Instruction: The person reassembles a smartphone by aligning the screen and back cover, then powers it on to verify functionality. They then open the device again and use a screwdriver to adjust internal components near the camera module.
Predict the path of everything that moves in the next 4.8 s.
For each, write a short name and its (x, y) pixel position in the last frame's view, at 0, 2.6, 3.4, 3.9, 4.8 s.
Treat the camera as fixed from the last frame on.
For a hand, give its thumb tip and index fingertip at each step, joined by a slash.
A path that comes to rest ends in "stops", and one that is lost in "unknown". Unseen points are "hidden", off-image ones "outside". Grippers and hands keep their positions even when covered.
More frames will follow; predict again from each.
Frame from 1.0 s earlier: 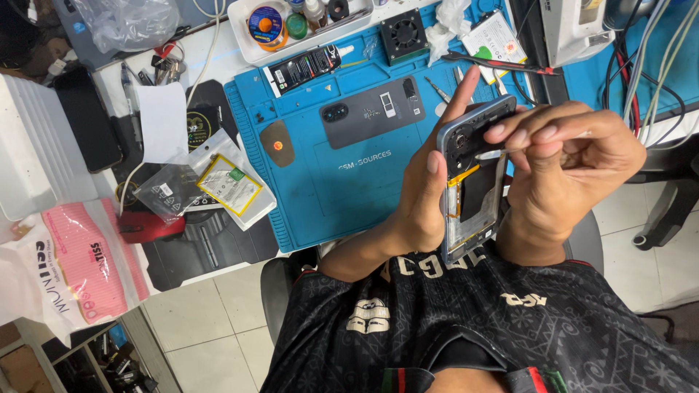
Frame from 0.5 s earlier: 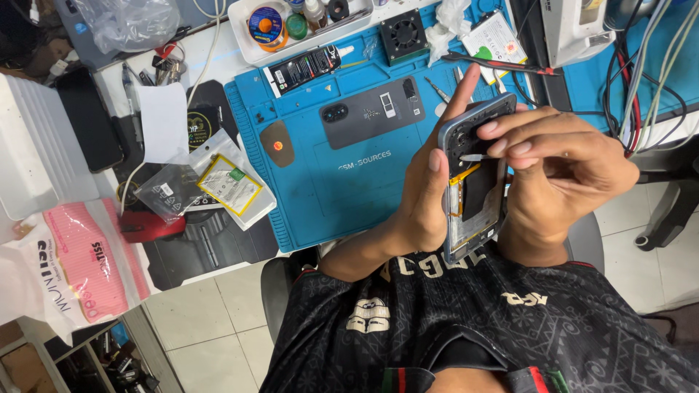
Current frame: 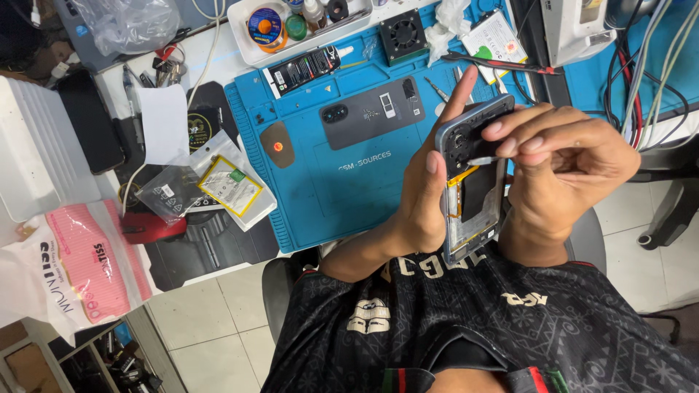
opened smartphone with exposed battery: (473, 180) (392, 206) (407, 199) (353, 181) (343, 159)
slim metal tweezers: (497, 160) (512, 111) stops
left hand: (432, 153)/(462, 84) (383, 231)/(341, 174) (386, 250)/(360, 183) (305, 199)/(359, 154) (307, 153)/(375, 137)

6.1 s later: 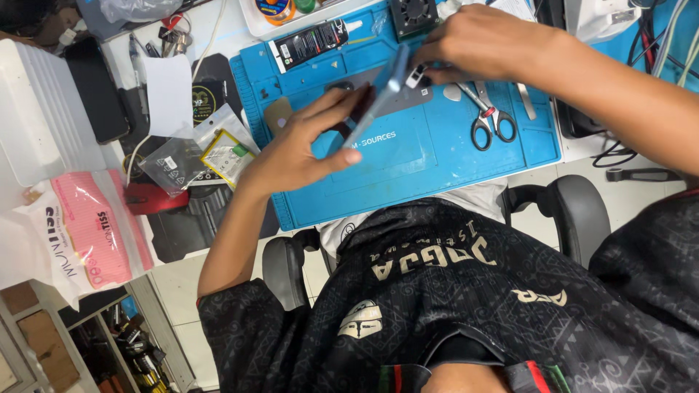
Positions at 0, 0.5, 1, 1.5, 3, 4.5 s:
opened smartphone with exposed battery: (369, 107) (397, 148) (404, 143) (405, 148) (389, 124) (386, 123)
white SIM card tray: (416, 75) (451, 95) (455, 116) (455, 125) (440, 99) hidden
left hand: (358, 163)/(368, 107) (365, 180)/(398, 120) (371, 147)/(408, 119) (372, 154)/(410, 119) (366, 148)/(400, 100) (368, 148)/(398, 99)
right hand: (437, 82)/(419, 65) (475, 104)/(464, 76) (484, 125)/(475, 99) (484, 135)/(468, 109) (455, 113)/(446, 86) (453, 111)/(447, 94)

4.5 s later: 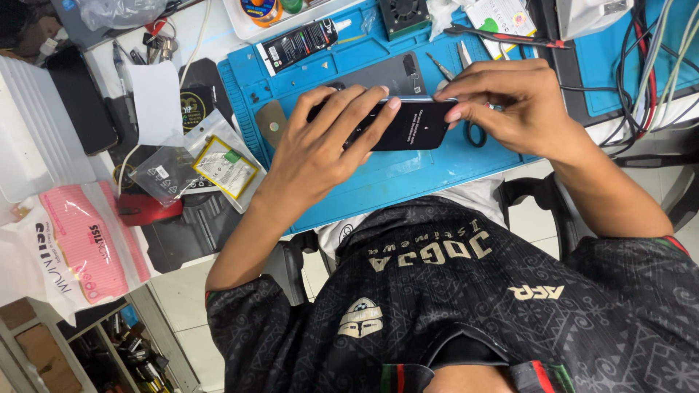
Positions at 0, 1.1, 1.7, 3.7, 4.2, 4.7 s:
opened smartphone with exposed battery: (384, 123) (376, 129) (365, 126) (371, 167) stops
silver precision screwdriver with red cap: (444, 72) (444, 72) (444, 72) (452, 70) (447, 67) (439, 94)
left hand: (367, 150)/(396, 100) (365, 161)/(376, 108) (387, 185)/(377, 112) unknown
right hand: (452, 109)/(445, 92) (439, 108)/(427, 95) (409, 198)/(404, 83) (459, 74)/(462, 72) (453, 68)/(450, 59) (438, 101)/(429, 81)

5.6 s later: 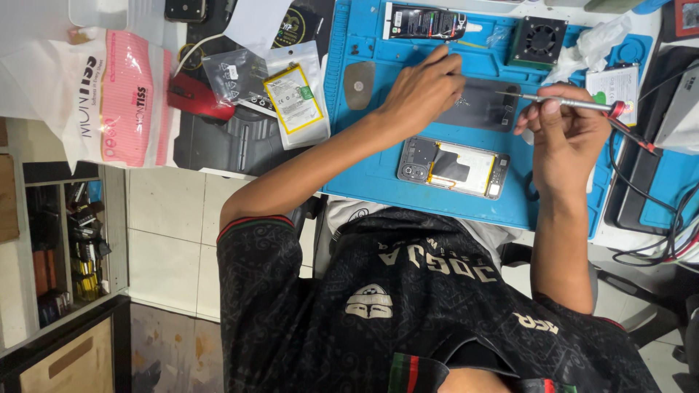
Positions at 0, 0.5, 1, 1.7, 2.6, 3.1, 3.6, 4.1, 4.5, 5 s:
silver precision screwdriver with red cap: (566, 102) (577, 100) (574, 110) (525, 95) (459, 125) (455, 129) (452, 131) (457, 128) (448, 134) (462, 134)
left hand: (455, 96)/(452, 94) (480, 112)/(471, 106) (487, 119)/(469, 97) (469, 125)/(461, 98) (435, 139)/(436, 129) (431, 137)/(432, 129) (432, 137)/(434, 128) (435, 139)/(435, 129) (434, 133)/(436, 123) (456, 88)/(460, 78)
right hand: (547, 102)/(542, 98) (556, 102)/(545, 97) (556, 113)/(545, 110) (496, 103)/(565, 55) (453, 136)/(470, 100) (457, 140)/(462, 108) (448, 143)/(457, 110) (461, 130)/(455, 110) (441, 135)/(444, 114) (460, 129)/(464, 109)

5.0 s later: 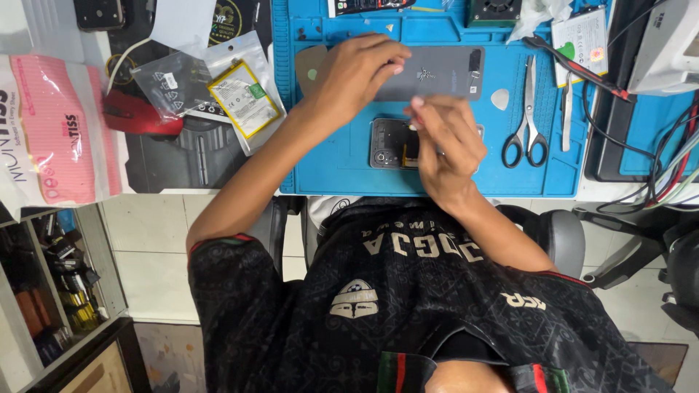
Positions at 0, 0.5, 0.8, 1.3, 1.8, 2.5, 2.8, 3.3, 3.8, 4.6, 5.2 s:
silver precision screwdriver with red cap: (415, 120) (405, 129) (393, 133) (407, 121) (470, 94) (450, 102) (444, 101) (420, 103) (395, 99) (385, 104) (378, 112)
left hand: (406, 68)/(408, 56) (410, 87)/(410, 76) (413, 72)/(414, 66) (412, 70)/(407, 65) (400, 119)/(398, 106) (396, 122)/(390, 114) (395, 121)/(388, 112) (388, 120)/(378, 117) (385, 121)/(377, 116) (375, 122)/(375, 119) (373, 124)/(376, 118)
right hand: (414, 113)/(412, 94) (406, 123)/(405, 108) (392, 130)/(387, 115) (408, 118)/(408, 97) (487, 92)/(526, 57) (464, 98)/(493, 63) (455, 95)/(483, 65) (422, 92)/(437, 63) (392, 104)/(392, 69) (387, 110)/(379, 79) (381, 115)/(369, 90)

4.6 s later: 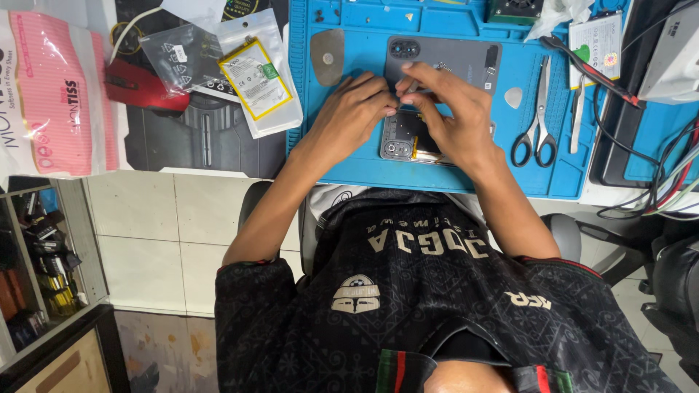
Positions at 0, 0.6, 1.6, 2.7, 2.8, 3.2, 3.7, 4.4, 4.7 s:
silver precision screwdriver with red cap: (407, 90) (399, 98) (388, 138) (405, 92) (410, 83) (409, 98) (395, 115) (509, 64) (485, 65)
left hand: (391, 110)/(390, 107) (389, 111)/(392, 106) (448, 107)/(450, 94) (394, 161)/(393, 86) (395, 162)/(395, 88) (380, 89)/(396, 56) (436, 68)/(437, 58) (424, 58)/(418, 49) (406, 87)/(391, 74)
right hand: (407, 97)/(405, 62) (401, 101)/(395, 72) (384, 145)/(375, 130) (396, 99)/(406, 66) (410, 92)/(409, 65) (394, 100)/(399, 71) (399, 115)/(395, 95) (520, 54)/(543, 25) (492, 56)/(516, 20)

